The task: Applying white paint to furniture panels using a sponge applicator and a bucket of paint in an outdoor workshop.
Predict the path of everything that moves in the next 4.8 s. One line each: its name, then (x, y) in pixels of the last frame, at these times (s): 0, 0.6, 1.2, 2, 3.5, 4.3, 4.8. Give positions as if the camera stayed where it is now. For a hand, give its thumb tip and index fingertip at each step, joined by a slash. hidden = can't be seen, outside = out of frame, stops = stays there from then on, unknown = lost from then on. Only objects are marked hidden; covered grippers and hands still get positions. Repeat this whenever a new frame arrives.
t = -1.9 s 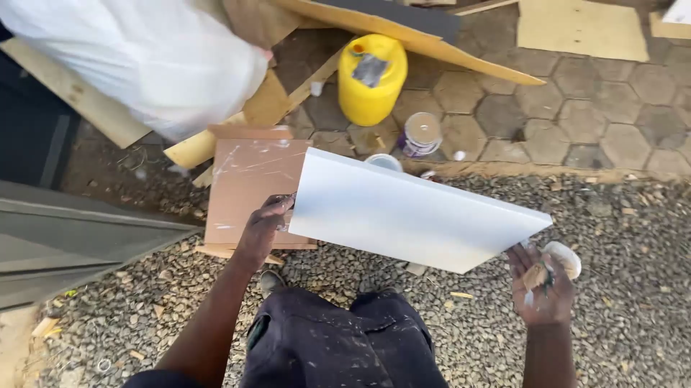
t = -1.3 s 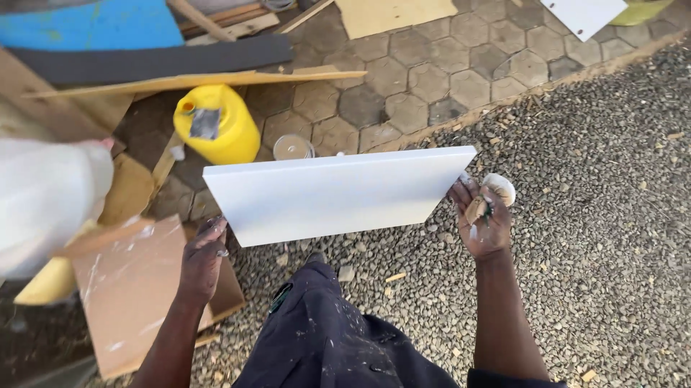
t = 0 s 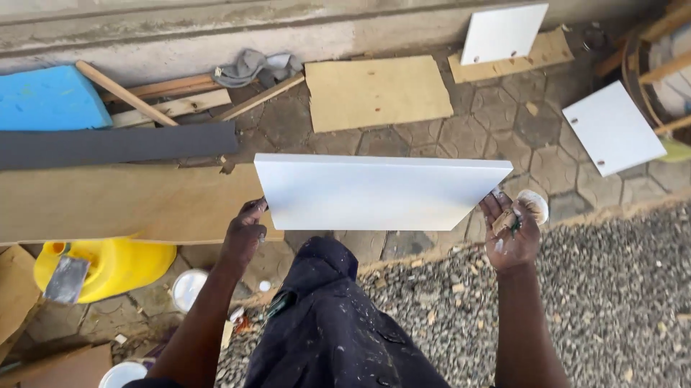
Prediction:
white rectangular furniture panel: (376, 193) (394, 72) (373, 65) (373, 65) (363, 53) (373, 53) (365, 51)
paint-soaked sponge applicator: (527, 210) (494, 66) (439, 52) (430, 56) (378, 28) (324, 42) (362, 24)
left hand: (263, 241)/(269, 200) (322, 66)/(322, 56) (332, 71)/(329, 62) (329, 76)/(325, 67) (310, 33)/(325, 46) (309, 43)/(321, 54) (316, 37)/(318, 40)
right hand: (521, 204)/(502, 193) (490, 59)/(477, 61) (435, 46)/(426, 48) (425, 52)/(419, 52) (379, 24)/(382, 23) (325, 36)/(326, 39) (364, 20)/(365, 22)

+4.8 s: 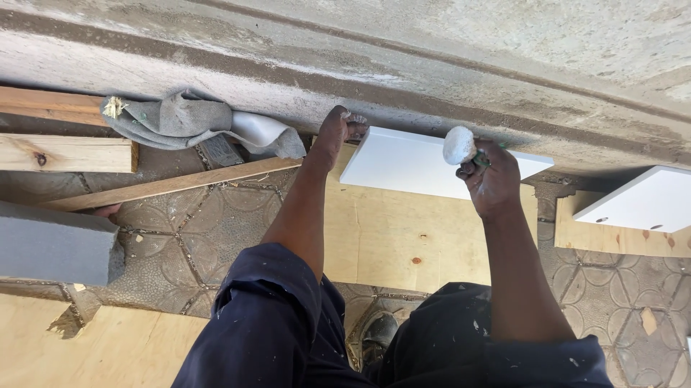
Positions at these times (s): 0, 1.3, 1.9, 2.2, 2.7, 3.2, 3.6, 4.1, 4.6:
paint-soaked sponge applicator: (461, 147) (449, 154) (443, 153) (453, 227) outside hidden hidden outside outside
left hand: (345, 110)/(349, 109) (356, 121)/(354, 116) (331, 130)/(325, 137) (388, 253)/(386, 258) unknown
right hand: (473, 142)/(471, 145) (464, 149)/(460, 148) (457, 152)/(449, 153) (465, 237)/(467, 236) outside unknown

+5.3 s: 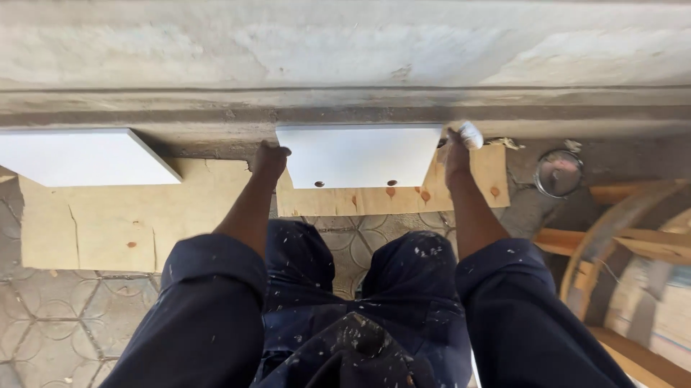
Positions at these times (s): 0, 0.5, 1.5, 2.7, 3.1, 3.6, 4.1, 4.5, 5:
white furniture panel with hinge holes: (358, 155) (358, 167) outside outside outside outside outside outside outside
paint-soaked sponge applicator: (469, 136) (467, 163) outside hidden hidden hidden hidden hidden outside
left hand: (290, 153)/(269, 144) (275, 149)/(274, 161) unknown
right hand: (449, 125)/(449, 128) (451, 147)/(458, 159) outside unknown

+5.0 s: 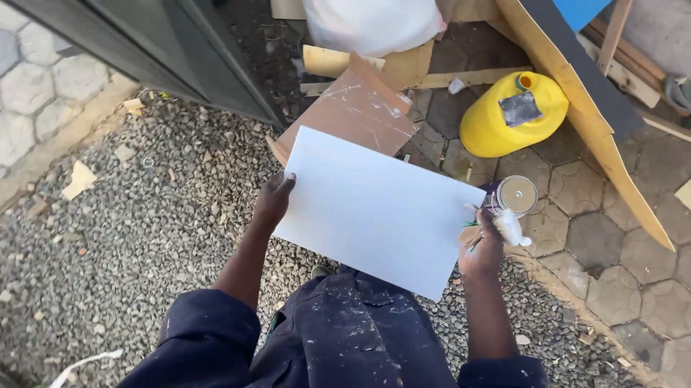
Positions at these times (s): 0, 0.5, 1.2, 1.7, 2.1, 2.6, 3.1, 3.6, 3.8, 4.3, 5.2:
white furniture panel with hinge holes: (375, 211) (359, 163) (357, 142) (355, 144) (355, 144) (356, 141) (344, 137) (341, 138) (351, 151) (368, 146) (368, 146)
paint-soaked sponge applicator: (505, 227) (440, 180) (419, 167) (386, 129) (429, 167) (411, 179) (376, 194) (384, 154) (385, 177) (388, 185) (382, 180)
left hand: (296, 175)/(296, 177) (315, 129)/(300, 131) (330, 109)/(314, 107) (364, 120)/(368, 120) (344, 98)/(334, 88) (331, 103)/(317, 104) (350, 102)/(345, 91) (326, 127)/(309, 134) (334, 130)/(320, 132) (358, 136)/(356, 140) (318, 133)/(320, 138)
right hand: (482, 208)/(481, 205) (426, 168)/(427, 169) (406, 155)/(414, 160) (376, 128)/(389, 130) (416, 162)/(422, 169) (405, 163)/(403, 173) (369, 179)/(364, 192) (374, 148)/(377, 153) (375, 168)/(374, 175) (372, 172)/(371, 174) (374, 189)/(369, 187)

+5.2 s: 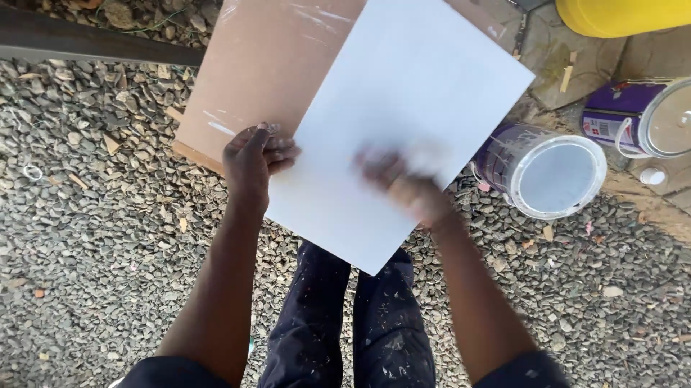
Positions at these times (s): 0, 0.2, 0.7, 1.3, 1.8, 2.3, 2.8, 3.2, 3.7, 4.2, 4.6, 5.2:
paint-soaked sponge applicator: (423, 167) (499, 58) (410, 189) (594, 187) (556, 179) (542, 163) (548, 178) (542, 182) (550, 161) (545, 164) (539, 187) (540, 194)
left hand: (269, 126)/(278, 131) (247, 152)/(255, 155) (271, 183)/(275, 170) (492, 236)/(492, 227) (521, 254)/(516, 245) (517, 248)/(509, 229) (527, 243)/(516, 216) (532, 233)/(520, 209) (523, 228)/(511, 208) (519, 226)/(512, 208) stops
right hand: (410, 189)/(400, 183) (489, 46)/(461, 20) (377, 205)/(375, 184) (609, 198)/(585, 194) (561, 182)/(565, 176) (539, 162)/(531, 171) (565, 170)/(552, 168) (555, 175)/(546, 172) (543, 163)/(546, 153) (545, 161)/(540, 160) (553, 181)/(544, 177) (546, 177)/(541, 180)

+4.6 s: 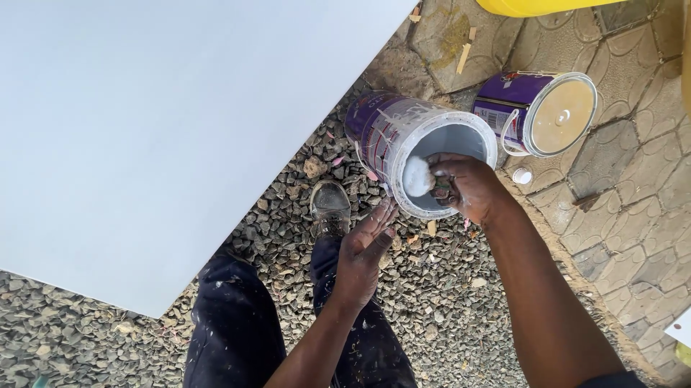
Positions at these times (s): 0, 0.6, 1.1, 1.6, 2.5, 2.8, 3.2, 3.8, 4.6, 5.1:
paint-soaked sponge applicator: (418, 177) (419, 186) (426, 185) (268, 187) (187, 261) outside (191, 242) outside outside (62, 326)
left hand: (393, 229)/(388, 203) (390, 228)/(388, 199) (384, 236)/(391, 211) outside/(43, 264) (39, 253)/(89, 255) (43, 245)/(77, 258) outside/(17, 267) (11, 232)/(23, 266) (11, 232)/(58, 236) (2, 234)/(13, 269)
right hand: (433, 169)/(424, 164) (426, 164)/(421, 168) (433, 162)/(415, 171) (267, 205)/(285, 165) (192, 270)/(177, 266) outside (194, 248)/(199, 235) outside outside (72, 343)/(55, 333)

